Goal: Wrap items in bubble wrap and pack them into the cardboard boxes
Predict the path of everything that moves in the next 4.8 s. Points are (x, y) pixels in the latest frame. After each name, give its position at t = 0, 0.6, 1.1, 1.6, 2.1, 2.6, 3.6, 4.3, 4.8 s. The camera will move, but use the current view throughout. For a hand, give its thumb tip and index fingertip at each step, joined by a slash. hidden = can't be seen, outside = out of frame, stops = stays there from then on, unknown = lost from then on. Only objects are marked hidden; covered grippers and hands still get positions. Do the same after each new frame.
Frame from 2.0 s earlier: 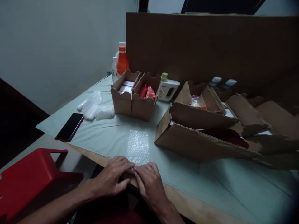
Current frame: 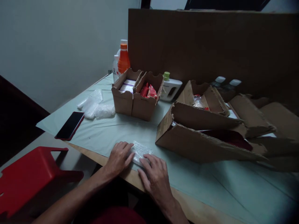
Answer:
bubble wrap sheet: (140, 154) (144, 160) (181, 181) (198, 157) (211, 138) (200, 140) (198, 140) hidden hidden
cardboard box with dark red pouch: (206, 137) (206, 137) (206, 137) (213, 140) (210, 140) (211, 139) (205, 141) (251, 137) (228, 135)
left hand: (132, 152)/(134, 147) (143, 162)/(145, 160) (166, 175)/(174, 164) (171, 142)/(184, 144) (170, 142)/(183, 144) (170, 142)/(183, 144) (179, 139)/(165, 118) (197, 140)/(177, 110) (181, 141)/(160, 109)
right hand: (143, 165)/(139, 159) (148, 165)/(145, 160) (185, 182)/(184, 185) unknown

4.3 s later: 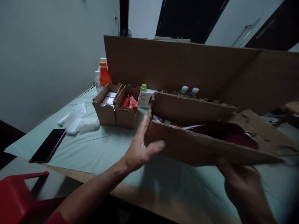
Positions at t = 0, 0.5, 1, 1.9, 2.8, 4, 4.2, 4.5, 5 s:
bubble wrap sheet: hidden hidden hidden hidden (148, 134) (144, 107) (144, 107) (144, 107) hidden
cardboard box with dark red pouch: (199, 134) (182, 136) (156, 150) (163, 138) (160, 130) (152, 110) (147, 107) stops
left hand: (159, 142)/(147, 118) (144, 145)/(132, 119) (133, 143)/(131, 131) (162, 169)/(148, 145) (148, 155)/(142, 137) (146, 140)/(146, 131) (148, 142)/(148, 131) (148, 142)/(149, 132) (150, 182)/(155, 169)
right hand: (206, 152)/(202, 153) (187, 153)/(186, 148) (170, 166)/(172, 152) (178, 150)/(172, 148) (166, 154)/(165, 151) (173, 123)/(170, 117) (174, 123)/(171, 123) (173, 124)/(173, 118) (131, 114)/(127, 107)

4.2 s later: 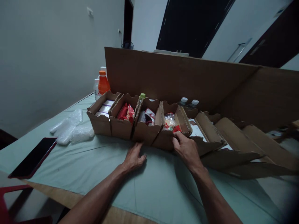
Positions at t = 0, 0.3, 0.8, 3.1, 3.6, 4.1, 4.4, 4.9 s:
cardboard box with red snack packets: (124, 118) (124, 118) (121, 118) (168, 155) stops
bubble wrap sheet: (82, 133) (82, 133) (82, 133) (82, 131) (76, 134) (122, 185) (127, 192) (123, 201)
left hand: (144, 156)/(145, 143) (144, 156)/(146, 144) (144, 208)/(150, 191) (79, 142)/(80, 134) (68, 133)/(73, 133) (109, 168)/(119, 171) (122, 197)/(122, 174) (116, 207)/(117, 176)
right hand: (173, 137)/(169, 137) (172, 139)/(172, 132) (126, 126)/(123, 118) unknown

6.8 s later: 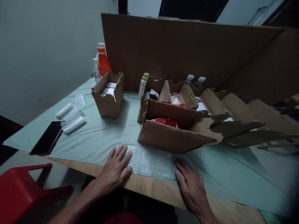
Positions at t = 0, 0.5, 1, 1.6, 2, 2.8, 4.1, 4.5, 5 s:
bubble wrap sheet: (150, 162) (144, 162) (139, 161) (124, 160) (125, 153) (125, 145) (124, 155) (122, 154) (125, 153)
left hand: (128, 165)/(131, 152) (118, 153)/(121, 151) (114, 151)/(118, 143) (126, 133)/(133, 126) (119, 183)/(130, 172) (119, 157)/(121, 145) (116, 160)/(121, 154) (114, 154)/(117, 149) (123, 161)/(124, 155)
right hand: (178, 170)/(174, 161) (167, 157)/(165, 158) (161, 156)/(160, 159) (131, 180)/(130, 163) (134, 173)/(130, 171) (134, 165)/(126, 159) (134, 160)/(129, 155) (131, 160)/(126, 154) (133, 156)/(129, 155)

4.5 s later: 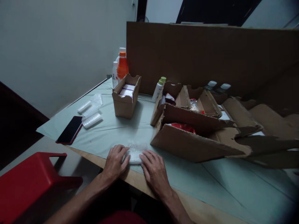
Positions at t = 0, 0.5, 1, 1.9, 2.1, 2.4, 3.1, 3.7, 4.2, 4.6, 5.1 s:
cardboard box with red snack packets: (194, 136) (194, 136) (194, 136) (197, 140) (198, 140) (198, 139) (202, 136) (173, 147) (193, 151) (195, 146) (139, 131)
bubble wrap sheet: (135, 156) (139, 154) (142, 162) (261, 138) (226, 138) (208, 136) (209, 139) (190, 145) (209, 151) (208, 146) (153, 125)
left hand: (127, 154)/(130, 150) (138, 163)/(138, 157) (143, 163)/(142, 158) (168, 143)/(178, 143) (168, 144)/(178, 144) (168, 143)/(178, 143) (163, 140)/(162, 121) (148, 150)/(140, 138) (156, 149)/(149, 134) (157, 150)/(147, 131) (124, 148)/(112, 137)
right hand: (144, 162)/(139, 156) (147, 159)/(142, 158) (150, 168)/(150, 153) (281, 145)/(265, 141) (234, 137)/(233, 137) (214, 134)/(213, 137) (275, 151)/(267, 146) (194, 163)/(193, 168) (206, 173)/(210, 182) (203, 165)/(205, 168) (157, 140)/(157, 134)

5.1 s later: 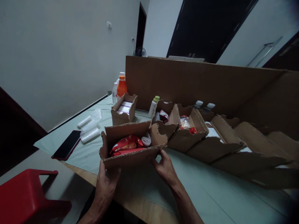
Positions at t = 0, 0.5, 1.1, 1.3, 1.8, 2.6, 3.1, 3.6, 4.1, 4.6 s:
cardboard box with red snack packets: (133, 146) (128, 138) (129, 136) (129, 135) (130, 134) (133, 130) (141, 119) stops
bubble wrap sheet: (146, 141) (139, 128) (137, 124) (137, 123) (136, 122) (135, 118) (142, 109) stops
cardboard box with white cartons: (124, 110) (124, 110) (124, 110) (124, 110) (124, 110) (124, 110) (124, 110) (124, 110) (124, 112) (120, 120)
left hand: (118, 164)/(108, 152) (117, 162)/(107, 149) (124, 169)/(112, 152) (125, 171)/(114, 153) (128, 172)/(116, 154) (131, 168)/(124, 150) (144, 147)/(138, 132) (138, 147)/(135, 133) (122, 119)/(123, 109) (117, 126)/(118, 131)
right hand: (150, 155)/(151, 150) (145, 140)/(151, 130) (145, 138)/(148, 127) (144, 140)/(147, 130) (143, 143)/(145, 132) (147, 145)/(144, 137) (149, 144)/(146, 141) (149, 144)/(145, 142) (148, 142)/(145, 141) (145, 140)/(146, 139)

